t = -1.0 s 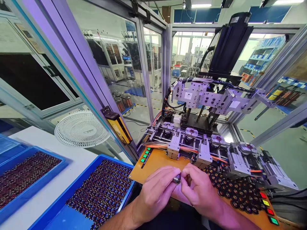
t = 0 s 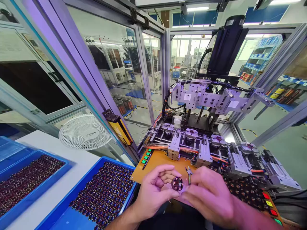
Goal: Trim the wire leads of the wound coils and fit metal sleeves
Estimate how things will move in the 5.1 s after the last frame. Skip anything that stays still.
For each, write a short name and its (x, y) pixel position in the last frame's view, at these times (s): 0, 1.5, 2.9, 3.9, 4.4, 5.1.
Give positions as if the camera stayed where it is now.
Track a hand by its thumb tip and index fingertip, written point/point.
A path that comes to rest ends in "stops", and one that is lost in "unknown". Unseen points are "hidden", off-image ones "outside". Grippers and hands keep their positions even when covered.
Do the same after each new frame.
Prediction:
small black coil with copper windings and wire leads: (177, 184) (177, 187) (180, 188) (181, 193) (180, 187) (180, 182)
left hand: (179, 197)/(173, 169) (182, 205)/(175, 181) (185, 208)/(182, 182) (181, 212)/(179, 184) (180, 194)/(179, 175) (178, 182)/(178, 176)
right hand: (187, 191)/(186, 193) (187, 194)/(183, 198) (186, 190)/(185, 193) (187, 196)/(183, 201) (190, 182)/(186, 188) (189, 178)/(187, 184)

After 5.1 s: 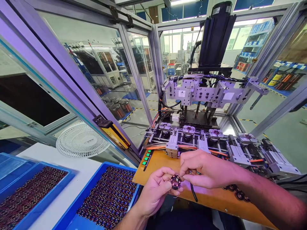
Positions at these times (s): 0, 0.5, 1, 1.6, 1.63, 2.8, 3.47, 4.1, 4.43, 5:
small black coil with copper windings and wire leads: (176, 182) (176, 185) (174, 188) (174, 189) (174, 189) (175, 189) (174, 192) (173, 193) (172, 193) (175, 193)
left hand: (173, 183)/(175, 175) (176, 191)/(174, 175) (175, 195)/(174, 181) (175, 195)/(175, 182) (175, 194)/(175, 182) (176, 196)/(175, 183) (173, 201)/(172, 186) (175, 207)/(170, 189) stops
right hand: (184, 177)/(182, 183) (181, 184)/(181, 189) (181, 188)/(180, 194) (183, 191)/(181, 197) (184, 190)/(181, 197) (182, 190)/(182, 195) (183, 196)/(180, 199) (180, 204)/(175, 207) (184, 205)/(176, 207) (182, 202)/(180, 208)

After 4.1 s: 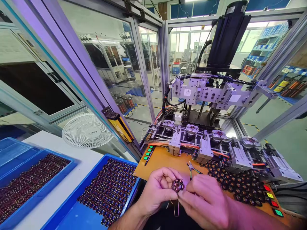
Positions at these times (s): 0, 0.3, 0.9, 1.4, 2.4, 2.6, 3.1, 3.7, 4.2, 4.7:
small black coil with copper windings and wire leads: (177, 187) (177, 186) (179, 186) (178, 187) (179, 190) (179, 190) (180, 193) stops
left hand: (180, 199)/(174, 182) (179, 199)/(173, 182) (181, 200)/(174, 182) (179, 200)/(174, 181) (181, 204)/(176, 185) (181, 205)/(175, 186) (182, 208)/(176, 188) stops
right hand: (184, 197)/(179, 199) (188, 198)/(181, 199) (187, 195)/(184, 201) (186, 196)/(183, 200) (184, 203)/(180, 199) (182, 199)/(181, 199) (181, 201)/(186, 203) (181, 204)/(185, 209) (191, 197)/(189, 208) (187, 197)/(192, 206)

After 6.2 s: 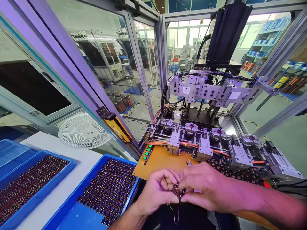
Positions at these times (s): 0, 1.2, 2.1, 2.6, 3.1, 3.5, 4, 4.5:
small black coil with copper windings and wire leads: (178, 190) (179, 190) (179, 195) (177, 198) (178, 192) (179, 189) (179, 186) (178, 187)
left hand: (180, 205)/(175, 185) (181, 202)/(174, 188) (182, 208)/(178, 192) (179, 207)/(179, 191) (181, 198)/(180, 184) (181, 198)/(178, 182) stops
right hand: (180, 200)/(180, 197) (186, 198)/(185, 204) (186, 202)/(191, 208) (184, 200)/(192, 206) (184, 193)/(189, 205) (188, 190)/(188, 200) (186, 191)/(185, 194) (185, 192)/(184, 197)

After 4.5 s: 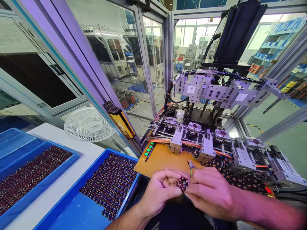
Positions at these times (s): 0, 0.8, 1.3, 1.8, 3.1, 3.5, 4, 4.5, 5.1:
small black coil with copper windings and wire leads: (182, 184) (179, 187) (180, 190) (182, 189) (183, 189) (183, 191) (182, 187) (180, 185) (177, 182)
left hand: (184, 193)/(181, 177) (183, 201)/(175, 187) (184, 206)/(176, 189) (185, 204)/(177, 187) (187, 203)/(179, 190) (186, 208)/(179, 193) (186, 199)/(180, 190) (180, 193)/(184, 192) (174, 188)/(183, 189)
right hand: (188, 190)/(187, 194) (185, 194)/(188, 209) (187, 196)/(183, 201) (189, 196)/(185, 200) (187, 193)/(191, 200) (187, 199)/(187, 201) (188, 195)/(185, 196) (186, 190)/(187, 194) (184, 181)/(185, 189)

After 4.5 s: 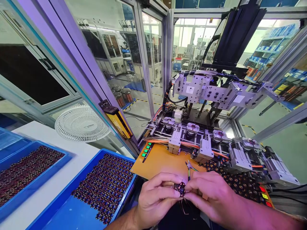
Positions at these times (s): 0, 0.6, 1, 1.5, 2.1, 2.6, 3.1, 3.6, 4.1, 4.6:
small black coil with copper windings and wire leads: (180, 188) (177, 186) (177, 185) (178, 184) (176, 186) (177, 185) (179, 192) (180, 194) (181, 194) (183, 195)
left hand: (181, 197)/(185, 197) (175, 191)/(184, 193) (176, 190)/(183, 192) (173, 189)/(182, 192) (173, 192)/(182, 194) (180, 194)/(179, 187) (182, 202)/(180, 188) (182, 204)/(181, 189) (183, 200)/(183, 189) (184, 208)/(184, 187)
right hand: (187, 194)/(187, 197) (185, 184)/(185, 192) (186, 189)/(189, 196) (186, 185)/(185, 192) (185, 184)/(183, 192) (188, 183)/(186, 188) (186, 195)/(189, 200) (188, 198)/(191, 206) (186, 199)/(192, 205) (190, 196)/(192, 205)

